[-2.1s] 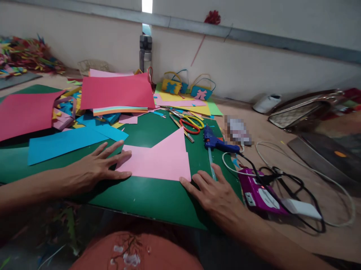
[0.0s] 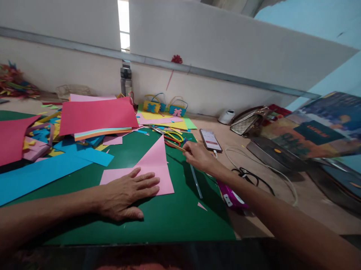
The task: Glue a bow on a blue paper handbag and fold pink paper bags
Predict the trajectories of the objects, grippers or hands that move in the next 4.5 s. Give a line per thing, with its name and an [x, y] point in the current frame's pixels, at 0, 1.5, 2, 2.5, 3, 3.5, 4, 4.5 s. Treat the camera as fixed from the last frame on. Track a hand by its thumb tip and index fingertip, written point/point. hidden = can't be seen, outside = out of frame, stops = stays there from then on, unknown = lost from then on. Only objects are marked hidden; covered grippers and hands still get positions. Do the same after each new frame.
pink paper sheet: [155, 167] [156, 174] [155, 171] [153, 171] [153, 172] [152, 173] [151, 173] [156, 173]
craft knife with yellow handle: [178, 148] [187, 181] [188, 192] [184, 192] [185, 194] [185, 196] stops
pink paper strip: [113, 176] [113, 176] [112, 175] [107, 170] [106, 170] [105, 171] [105, 171] [110, 171]
left hand: [144, 219]/[162, 189] [134, 229]/[158, 198] [138, 221]/[158, 192] [142, 183]/[154, 182] [137, 184]/[153, 182] [135, 185]/[152, 181] [134, 187]/[154, 181] [142, 187]/[157, 182]
right hand: [185, 152]/[181, 153] [196, 184]/[198, 189] [195, 192]/[200, 202] [194, 195]/[184, 191] [196, 196]/[187, 194] [197, 198]/[188, 199] stops

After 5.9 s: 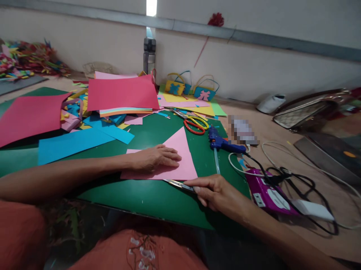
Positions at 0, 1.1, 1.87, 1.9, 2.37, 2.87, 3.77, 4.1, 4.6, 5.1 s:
craft knife with yellow handle: [180, 185] [142, 183] [153, 191] [161, 184] [204, 133] [205, 136] [207, 142] stops
pink paper strip: [133, 152] [119, 149] [120, 148] [120, 148] [133, 150] [131, 151] [186, 104] [188, 97] stops
left hand: [161, 170]/[178, 169] [167, 170]/[180, 167] [169, 168]/[176, 170] [170, 168]/[175, 171] [168, 185]/[179, 171] [170, 186]/[173, 179] [172, 191]/[171, 178] [171, 193]/[167, 179] [167, 180]/[162, 181] [165, 166]/[162, 174]
right hand: [191, 188]/[179, 185] [155, 184]/[144, 181] [178, 190]/[163, 189] [184, 185]/[169, 184] [207, 145]/[200, 141] [183, 141]/[182, 127] [197, 107]/[199, 104] [190, 141]/[190, 144] [200, 185]/[195, 186] [194, 169]/[191, 159]

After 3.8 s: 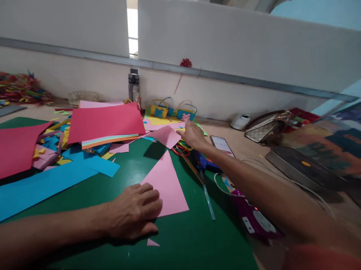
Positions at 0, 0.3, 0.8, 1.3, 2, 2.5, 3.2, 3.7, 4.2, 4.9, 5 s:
pink paper sheet: [165, 189] [164, 192] [161, 190] [160, 186] hidden hidden [156, 149] [156, 171] [154, 201] [159, 211] [162, 207]
pink paper strip: [165, 136] [170, 125] stops
small pink triangular paper scrap: [152, 243] [152, 243] [152, 243] [152, 243] [152, 243] [145, 255] outside hidden hidden hidden hidden
left hand: [159, 231]/[158, 212] [159, 233]/[154, 214] [154, 216]/[148, 217] [151, 201]/[148, 210] unknown
right hand: [178, 132]/[180, 129] [174, 167]/[175, 169] [188, 216]/[183, 217] [180, 201]/[176, 189] [183, 186]/[189, 160] outside/[136, 225] [142, 256]/[135, 234] [165, 207]/[157, 194] [172, 224]/[160, 210] [191, 233]/[188, 239] [190, 229]/[195, 243]

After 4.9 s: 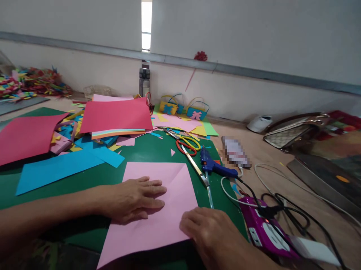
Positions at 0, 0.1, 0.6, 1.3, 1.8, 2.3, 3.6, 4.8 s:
pink paper sheet: [158, 206] [161, 202] [161, 212] [166, 202] [161, 197] [160, 197] [166, 197] [165, 193]
left hand: [148, 215]/[165, 209] [148, 210]/[165, 208] [154, 177]/[164, 187] [143, 178]/[126, 183] [139, 179]/[135, 159] [134, 180]/[139, 165] [157, 220]/[164, 189] [161, 219]/[162, 183]
right hand: [189, 233]/[185, 238] [187, 228]/[192, 243] [175, 211]/[185, 217] [183, 188]/[182, 179] [184, 187]/[185, 173] [182, 186]/[177, 175] [181, 187]/[180, 171] unknown

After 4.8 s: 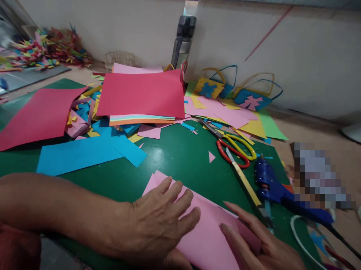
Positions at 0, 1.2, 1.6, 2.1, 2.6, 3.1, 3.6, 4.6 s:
pink paper sheet: [200, 229] [203, 227] [202, 227] [202, 227] [200, 236] [202, 240] stops
left hand: outside/[195, 208] [193, 263]/[196, 208] [190, 260]/[197, 207] [187, 256]/[197, 207] [180, 250]/[197, 214] [174, 255]/[197, 219] [173, 257]/[200, 219] [174, 269]/[202, 229]

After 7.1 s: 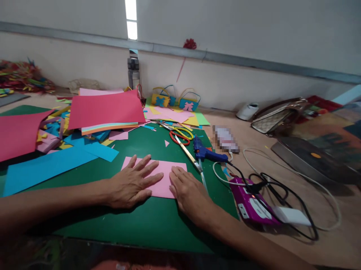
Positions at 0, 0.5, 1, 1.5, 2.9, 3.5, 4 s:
left hand: [151, 191]/[163, 175] [152, 220]/[171, 195] [126, 217]/[147, 193] [114, 201]/[127, 189] [158, 230]/[175, 199] [138, 220]/[149, 199] [103, 207]/[118, 196]
right hand: [171, 184]/[167, 174] [175, 184]/[169, 172] [174, 184]/[168, 172] [170, 188]/[160, 183] [214, 206]/[194, 202] [194, 200]/[175, 199] [200, 200]/[174, 197]

